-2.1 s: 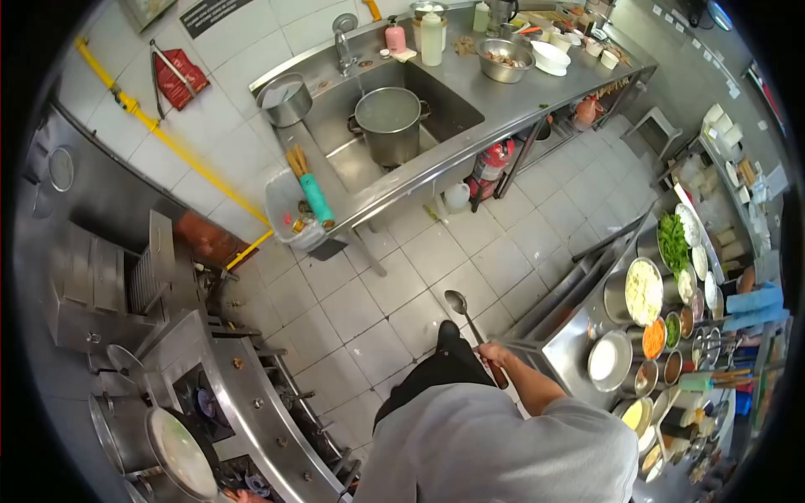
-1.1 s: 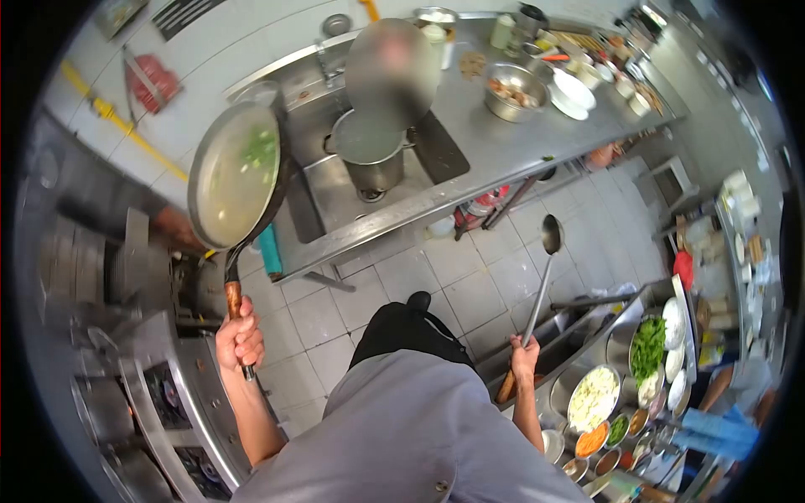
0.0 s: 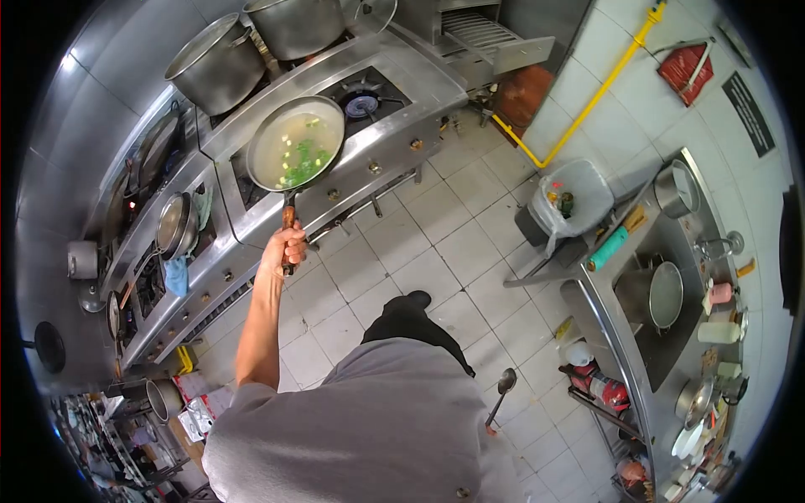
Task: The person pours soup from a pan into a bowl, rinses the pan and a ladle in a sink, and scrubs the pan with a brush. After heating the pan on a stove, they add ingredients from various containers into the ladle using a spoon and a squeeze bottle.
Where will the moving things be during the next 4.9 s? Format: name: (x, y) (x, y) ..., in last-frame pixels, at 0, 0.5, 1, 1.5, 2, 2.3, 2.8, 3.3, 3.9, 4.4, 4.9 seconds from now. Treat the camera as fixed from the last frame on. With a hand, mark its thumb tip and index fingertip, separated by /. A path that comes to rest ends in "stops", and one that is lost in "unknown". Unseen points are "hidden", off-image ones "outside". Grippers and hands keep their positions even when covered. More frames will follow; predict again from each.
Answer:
frying pan with wooden handle: (296, 145) (255, 149) stops
long steel ladle with wooden grip: (498, 402) (494, 369) (508, 369) (617, 384) (688, 369) (713, 348) (688, 375) (686, 384) (683, 379) (681, 377) (681, 384)
perforated steel colander: (698, 400) (698, 400) (698, 400) (698, 400) (698, 400) (698, 400) (699, 403) (713, 435) (713, 457) (706, 419) (692, 406)
pile of clams: (697, 409) (697, 409) (697, 409) (697, 409) (697, 409) (697, 409) (692, 399) (706, 426) (690, 445) stops
left hand: (301, 233)/(295, 228) (265, 199)/(259, 201) (261, 176)/(255, 177) (601, 325)/(597, 325) (670, 398)/(670, 394) (698, 369)/(697, 366) (673, 399)/(671, 395) (671, 406)/(669, 403) (668, 403)/(666, 399) (665, 403)/(663, 399) (663, 411)/(662, 407)
right hand: (479, 422)/(475, 428) (482, 389)/(477, 396) (488, 403)/(493, 407) (585, 437)/(589, 434) (666, 426)/(677, 419) (695, 431)/(703, 436) (707, 415)/(708, 417) (708, 455)/(709, 455) (704, 471)/(707, 470) (703, 442)/(702, 442) (697, 431)/(703, 431)

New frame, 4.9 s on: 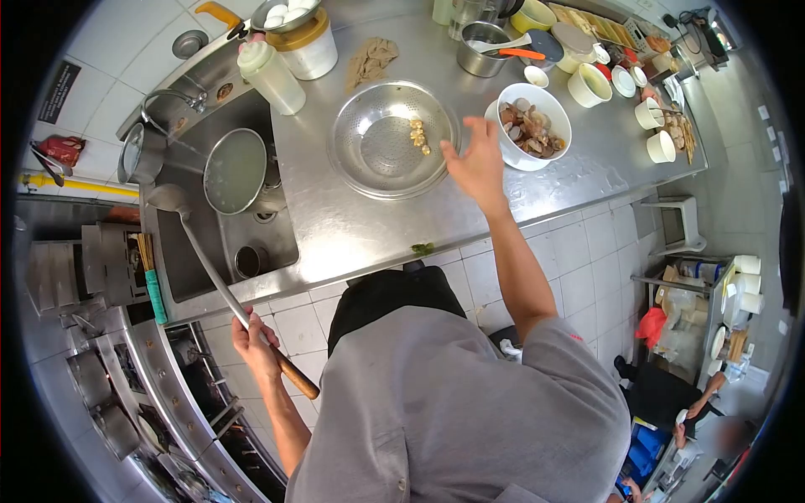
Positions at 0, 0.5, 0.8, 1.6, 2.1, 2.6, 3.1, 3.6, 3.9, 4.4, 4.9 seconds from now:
long steel ladle with wooden grip: (218, 279) (229, 281) (227, 284) (232, 269) (238, 281) (217, 336) (143, 370) (131, 369) (131, 381) (130, 388) (139, 407)
perforated steel colander: (394, 138) (394, 138) (394, 138) (394, 138) (402, 140) (383, 51) stops
steel mixing bowl: (394, 143) (394, 143) (394, 143) (394, 143) (403, 145) (397, 61) stops
left hand: (253, 315)/(253, 310) (265, 322)/(264, 316) (265, 324)/(264, 317) (269, 316)/(268, 307) (274, 327)/(273, 320) (252, 373)/(250, 367) (169, 419)/(156, 411) (199, 457)/(199, 457) (192, 458)/(193, 458) (197, 441)/(197, 439) (193, 428)/(191, 424)
right hand: (452, 141)/(470, 118) (425, 153)/(415, 148) (415, 183)/(421, 186) (543, 90)/(543, 90) (409, 204)/(407, 195) (306, 214)/(305, 215) (203, 428)/(190, 411) (158, 384)/(162, 382) (145, 388)/(147, 385) (140, 386)/(137, 382) (152, 415)/(151, 414)

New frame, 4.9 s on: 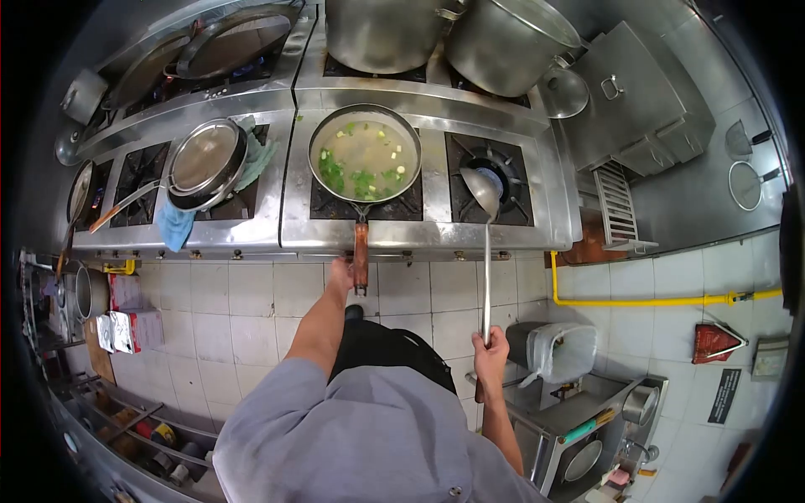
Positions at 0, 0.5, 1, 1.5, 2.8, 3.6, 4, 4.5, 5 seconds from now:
long steel ladle with wooden grip: (487, 277) (405, 210) (404, 223) (440, 204) (457, 454) (412, 471) (396, 476) (398, 479) (393, 473)
right hand: (475, 335)/(480, 338) (405, 241)/(407, 246) (411, 250)/(408, 260) (446, 249)/(456, 248) (443, 454)/(440, 459) (395, 475)/(393, 481) (383, 477)/(379, 481) (380, 479)/(378, 484) (378, 472)/(376, 478)

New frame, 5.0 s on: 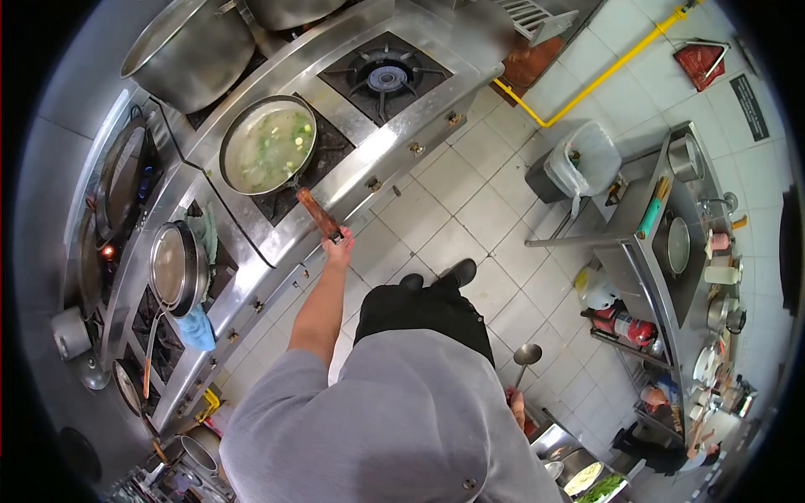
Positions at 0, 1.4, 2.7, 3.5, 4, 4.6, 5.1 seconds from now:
frying pan with wooden handle: (268, 146) (351, 75) (711, 311) (707, 335) (707, 346) stops
long steel ladle with wooden grip: (521, 375) (546, 375) (706, 379) (710, 385) (717, 395) (710, 402) (709, 398)
left hand: (338, 227)/(335, 227) (388, 205)/(384, 233) (706, 327)/(707, 320) (702, 374)/(702, 368) (700, 395)/(700, 390) (699, 396)/(700, 391) (703, 387)/(704, 382)
right hand: (508, 384)/(510, 391) (531, 377)/(529, 381) (694, 393)/(691, 396) (707, 398)/(705, 401) (714, 407)/(711, 410) (706, 410)/(703, 411) (701, 411)/(698, 415)

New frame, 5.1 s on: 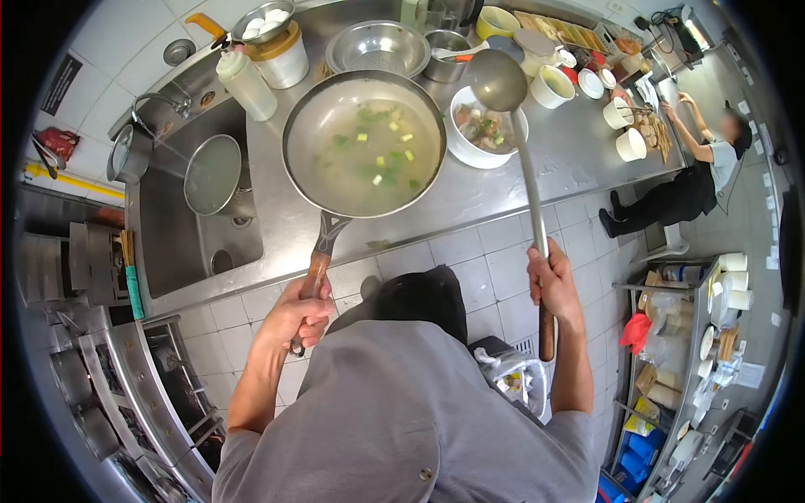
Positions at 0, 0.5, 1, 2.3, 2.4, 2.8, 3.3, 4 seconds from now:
frying pan with wooden handle: (364, 145) (325, 146) (315, 167) (352, 174) (359, 172) (371, 167) (367, 166) (343, 181)
long steel ladle with wooden grip: (530, 189) (478, 190) (460, 160) (469, 210) (496, 194) (555, 186) (549, 176) (440, 249)
left hand: (332, 306)/(322, 293) (326, 316)/(312, 306) (343, 320)/(329, 314) (375, 323)/(361, 315) (378, 321)/(364, 313) (380, 318)/(367, 311) (376, 320)/(363, 313) (373, 325)/(359, 320)
right hand: (533, 249)/(536, 264) (504, 238)/(499, 251) (501, 222)/(511, 225) (524, 247)/(523, 267) (553, 238)/(548, 257) (572, 220)/(568, 236) (556, 239)/(561, 247) (485, 274)/(486, 290)

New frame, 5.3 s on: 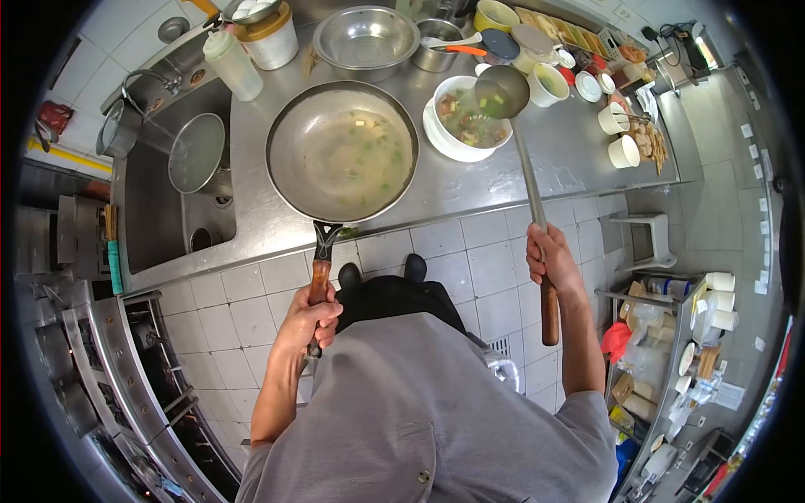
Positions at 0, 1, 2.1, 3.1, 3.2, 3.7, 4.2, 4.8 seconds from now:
frying pan with wooden handle: (342, 152) (316, 159) (345, 153) (332, 142) (325, 143) (322, 155) (328, 157) (336, 152)
long steel ladle with wooden grip: (530, 186) (410, 247) (529, 192) (440, 214) (428, 230) (426, 234) (525, 190) (536, 184)
right hand: (534, 224)/(532, 239) (455, 277)/(459, 295) (538, 221)/(530, 234) (463, 266)/(475, 272) (455, 281)/(462, 293) (470, 273)/(469, 291) (538, 226)/(532, 241) (535, 236)/(541, 245)

